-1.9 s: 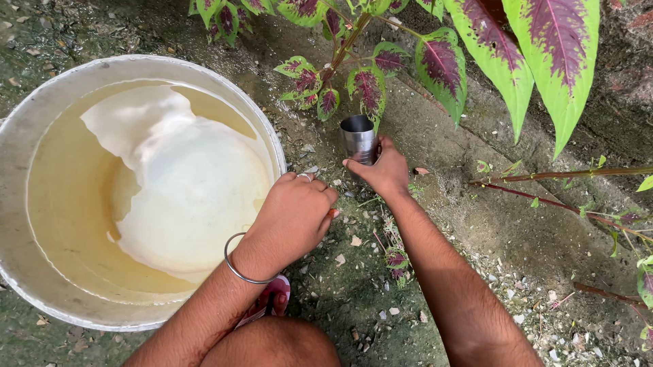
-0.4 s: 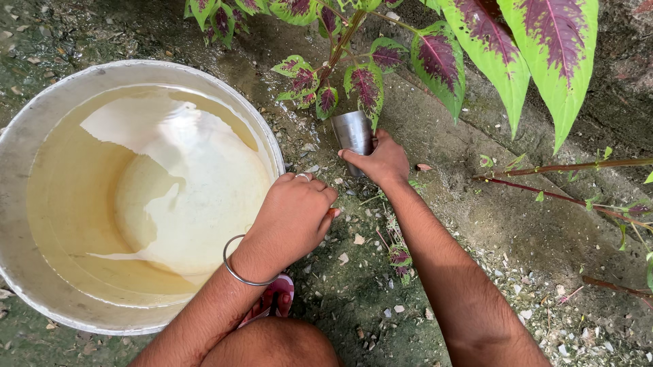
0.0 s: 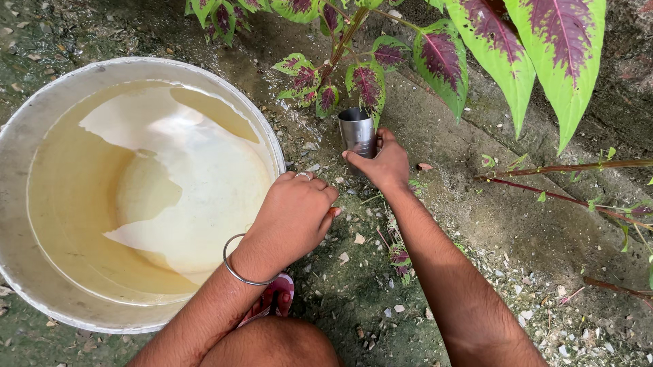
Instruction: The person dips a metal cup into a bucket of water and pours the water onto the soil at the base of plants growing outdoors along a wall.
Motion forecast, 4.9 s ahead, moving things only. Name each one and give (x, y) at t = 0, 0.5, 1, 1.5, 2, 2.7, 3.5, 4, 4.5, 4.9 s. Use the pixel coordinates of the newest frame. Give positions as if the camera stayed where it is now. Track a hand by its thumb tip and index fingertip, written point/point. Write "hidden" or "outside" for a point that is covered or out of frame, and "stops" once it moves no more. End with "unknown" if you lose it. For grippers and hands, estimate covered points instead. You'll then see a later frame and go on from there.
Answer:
steel cup: (358, 133) (356, 139) (360, 135) (353, 135) (367, 166) (445, 215) (511, 236) (502, 239) (500, 232) (499, 224)
left hand: (333, 213)/(324, 207) (332, 213)/(323, 208) (334, 213)/(323, 207) (333, 214)/(323, 208) (333, 214)/(324, 207) (353, 227)/(350, 210) (442, 334)/(446, 298) (430, 342)/(449, 295) (425, 338)/(439, 294) (421, 344)/(436, 293)
right hand: (346, 156)/(378, 134) (346, 158)/(378, 135) (349, 155)/(380, 135) (343, 155)/(370, 140) (351, 186)/(382, 166) (431, 240)/(465, 210) (493, 251)/(528, 238) (487, 252)/(519, 239) (486, 246)/(514, 233) (487, 234)/(515, 222)

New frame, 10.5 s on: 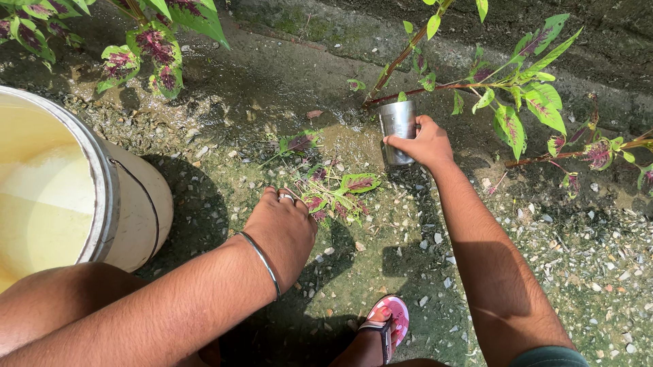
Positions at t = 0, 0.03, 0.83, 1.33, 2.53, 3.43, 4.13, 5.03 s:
right hand: (388, 143)/(414, 125) (388, 142)/(414, 124) (386, 142)/(414, 123) (388, 139)/(419, 119) (385, 139)/(415, 120) (382, 141)/(410, 122) (384, 140)/(411, 123) (376, 140)/(403, 116)

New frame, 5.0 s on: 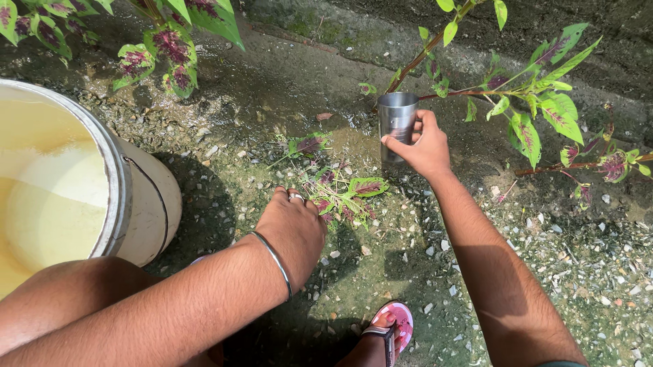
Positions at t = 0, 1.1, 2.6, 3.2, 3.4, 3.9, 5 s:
steel cup: (397, 124) (366, 127) (273, 254) (263, 259) (285, 255) (325, 245) (310, 248)
left hand: (284, 280)/(307, 225) (377, 178)/(358, 86) (283, 285)/(262, 223) (276, 289)/(249, 228) (295, 287)/(269, 221) (334, 281)/(310, 210) (317, 282)/(294, 213)
right hand: (386, 140)/(413, 116) (356, 188)/(394, 112) (288, 297)/(305, 235) (298, 289)/(306, 238) (308, 288)/(318, 229) (328, 282)/(350, 223) (311, 288)/(326, 238)

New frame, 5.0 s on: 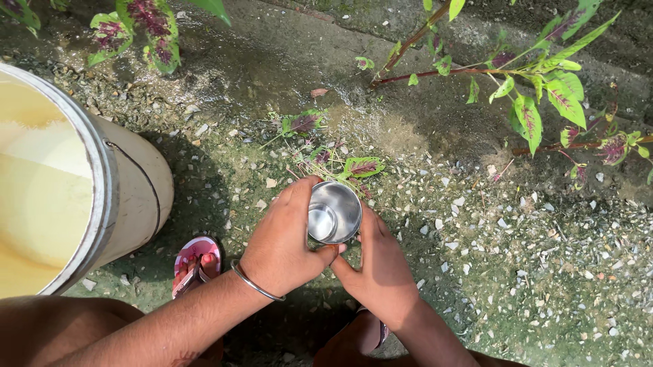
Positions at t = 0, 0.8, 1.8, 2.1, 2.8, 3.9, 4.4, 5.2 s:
steel cup: (332, 213) (332, 173) outside outside outside (208, 177) (217, 127) (222, 104)
left hand: (339, 247)/(317, 177) (351, 216)/(317, 128) outside (11, 217)/outside (13, 218)/outside (151, 220)/(116, 147) (163, 212)/(147, 191) (159, 207)/(147, 190)
right hand: (332, 253)/(347, 204) (340, 230)/(366, 173) (92, 278)/(73, 227) (56, 247)/(36, 221) (80, 242)/(53, 225) (191, 210)/(214, 154) (207, 152)/(227, 110) (204, 122)/(236, 83)

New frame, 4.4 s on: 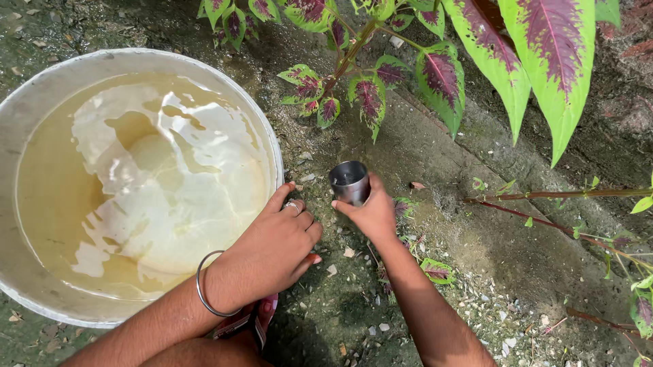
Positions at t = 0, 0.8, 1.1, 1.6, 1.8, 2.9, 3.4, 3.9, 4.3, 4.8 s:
steel cup: (350, 185) (354, 163) (353, 152) (391, 209) (421, 242) (493, 273) (496, 254) (506, 249) (499, 252) (498, 247)
left hand: (315, 261)/(307, 234) (315, 255)/(309, 234) (316, 256)/(308, 236) (318, 256)/(309, 236) (324, 257)/(320, 240) outside/(422, 348) outside/(427, 358) outside/(421, 360) outside/(418, 361) outside/(407, 351)
right hand: (334, 203)/(363, 174) (335, 172)/(370, 150) (333, 157)/(374, 139) (367, 223)/(400, 199) (399, 258)/(437, 228) (475, 280)/(509, 266) (483, 255)/(514, 242) (489, 250)/(527, 237) (484, 255)/(521, 240) (485, 251)/(523, 242)

